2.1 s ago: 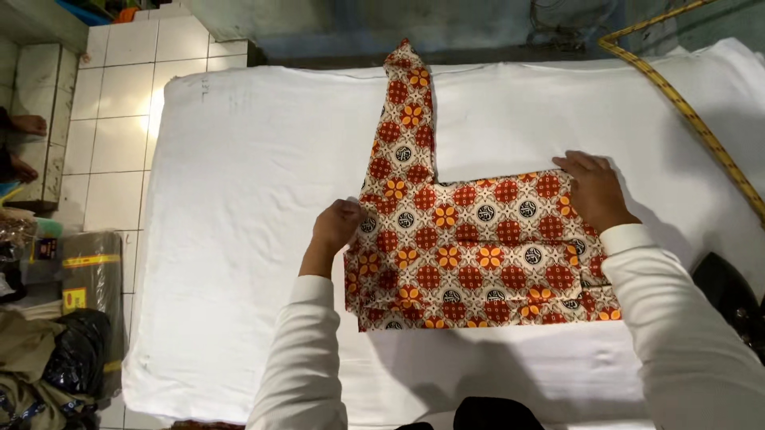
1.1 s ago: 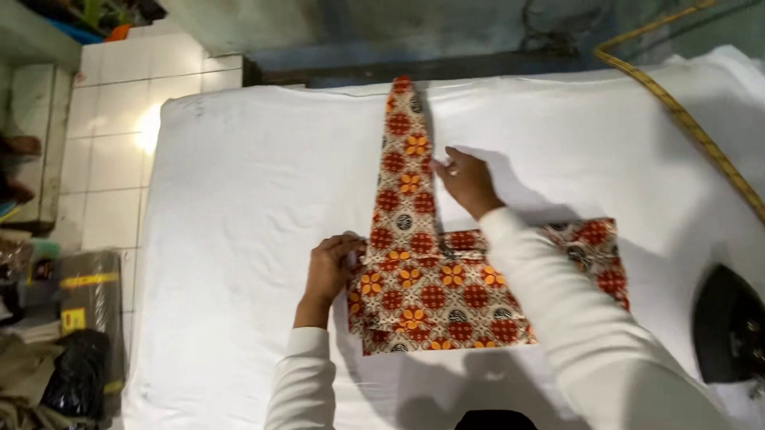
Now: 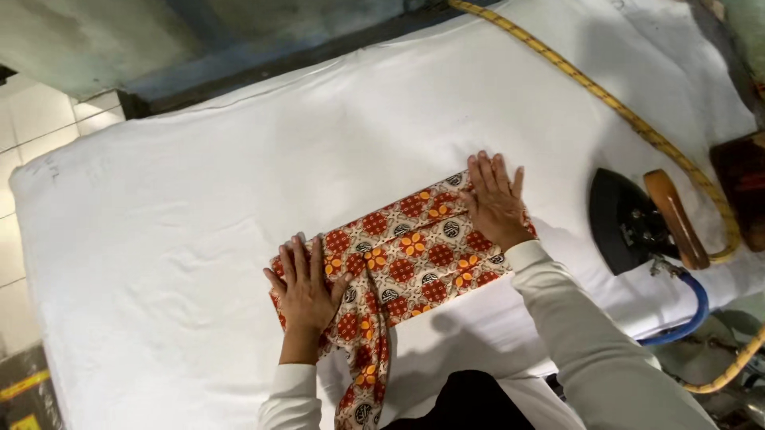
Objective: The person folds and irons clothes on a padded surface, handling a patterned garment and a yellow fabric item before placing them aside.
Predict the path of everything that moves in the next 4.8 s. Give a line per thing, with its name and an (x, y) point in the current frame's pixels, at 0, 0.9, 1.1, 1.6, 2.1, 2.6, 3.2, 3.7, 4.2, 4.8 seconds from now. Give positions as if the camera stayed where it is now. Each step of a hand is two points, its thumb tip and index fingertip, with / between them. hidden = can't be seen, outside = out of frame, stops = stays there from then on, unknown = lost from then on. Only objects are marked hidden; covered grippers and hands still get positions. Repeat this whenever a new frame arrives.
left hand: (349, 272)/(316, 237) (283, 290)/(297, 260) (283, 295)/(300, 269) (302, 293)/(303, 268) (307, 290)/(303, 270) (310, 285)/(299, 276) (376, 276)/(356, 248) (418, 283)/(379, 244) (370, 275)/(330, 247) (424, 281)/(383, 235)
right hand: (458, 190)/(469, 158) outside (421, 332)/(418, 306) (478, 224)/(479, 224) (500, 278)/(501, 264) (475, 248)/(477, 232) (472, 225)/(476, 204) (445, 224)/(458, 190) (446, 227)/(457, 193) (575, 218)/(630, 181)

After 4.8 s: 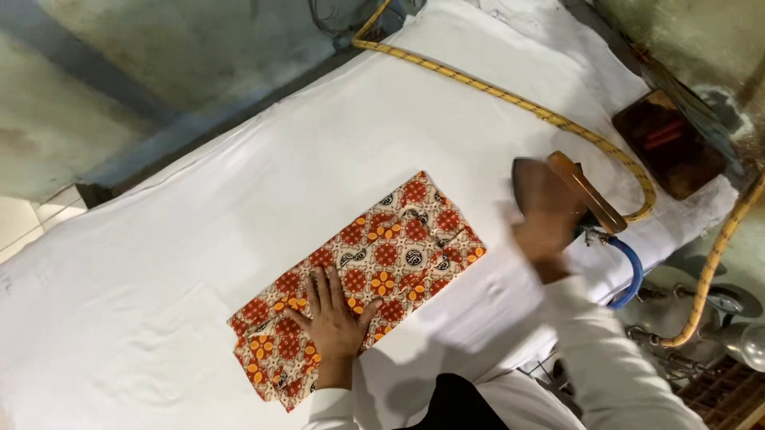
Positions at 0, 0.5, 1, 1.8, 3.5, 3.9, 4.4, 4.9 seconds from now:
black steam iron with wooden handle: (564, 197) (551, 202) (381, 262) (342, 286) (552, 198) stops
left hand: (378, 302)/(330, 268) (373, 306)/(326, 271) (354, 303)/(317, 274) (262, 329)/(237, 314) (271, 419)/(248, 409) (222, 347)/(213, 332) (245, 304)/(240, 297) (238, 311)/(238, 294)
right hand: (499, 211)/(531, 167) (555, 214)/(567, 164) (382, 265)/(378, 226) (343, 295)/(331, 268) (481, 223)/(462, 203) (323, 260)/(310, 230) (328, 353)/(314, 340) (304, 393)/(296, 392)

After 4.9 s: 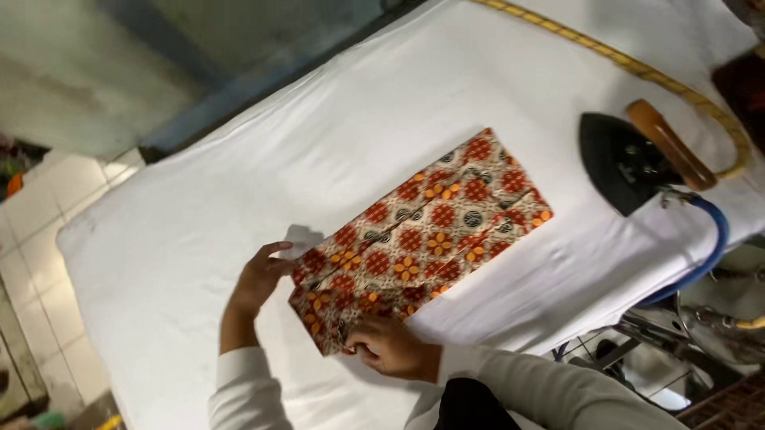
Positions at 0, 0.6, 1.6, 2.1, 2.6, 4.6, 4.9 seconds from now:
red and orange patterned batik shirt: (418, 241) (470, 215) (466, 204) stops
left hand: (294, 264)/(293, 249) (485, 134)/(477, 123) (465, 216)/(437, 183) (484, 248)/(450, 213) (495, 252)/(453, 209) (479, 250)/(441, 211) unknown
right hand: (358, 345)/(351, 343) (538, 233)/(539, 226) (476, 207)/(479, 170) (479, 202)/(479, 170) (639, 162)/(656, 122) (667, 131)/(676, 102) (659, 158)/(668, 129)

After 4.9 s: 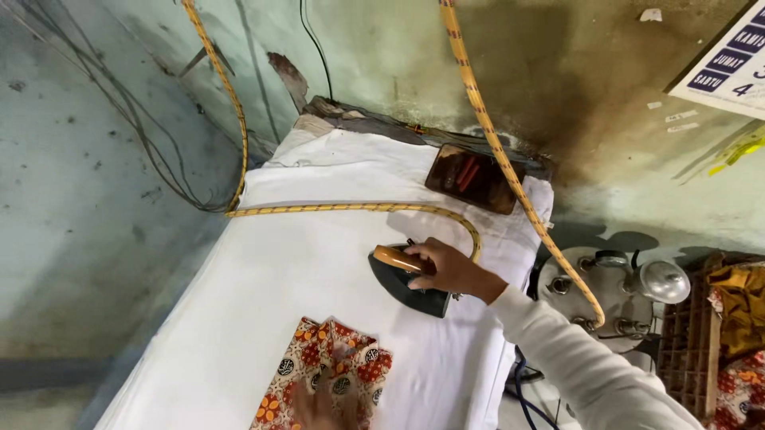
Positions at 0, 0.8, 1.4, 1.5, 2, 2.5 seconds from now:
red and orange patterned batik shirt: (325, 380) (325, 380) (335, 394) (330, 395) outside outside
black steam iron with wooden handle: (410, 277) (468, 182) (466, 185) (466, 185) hidden hidden
right hand: (410, 282)/(408, 252) (467, 173)/(457, 150) (389, 371)/(394, 343) (392, 367)/(393, 333) (338, 396)/(318, 378) outside

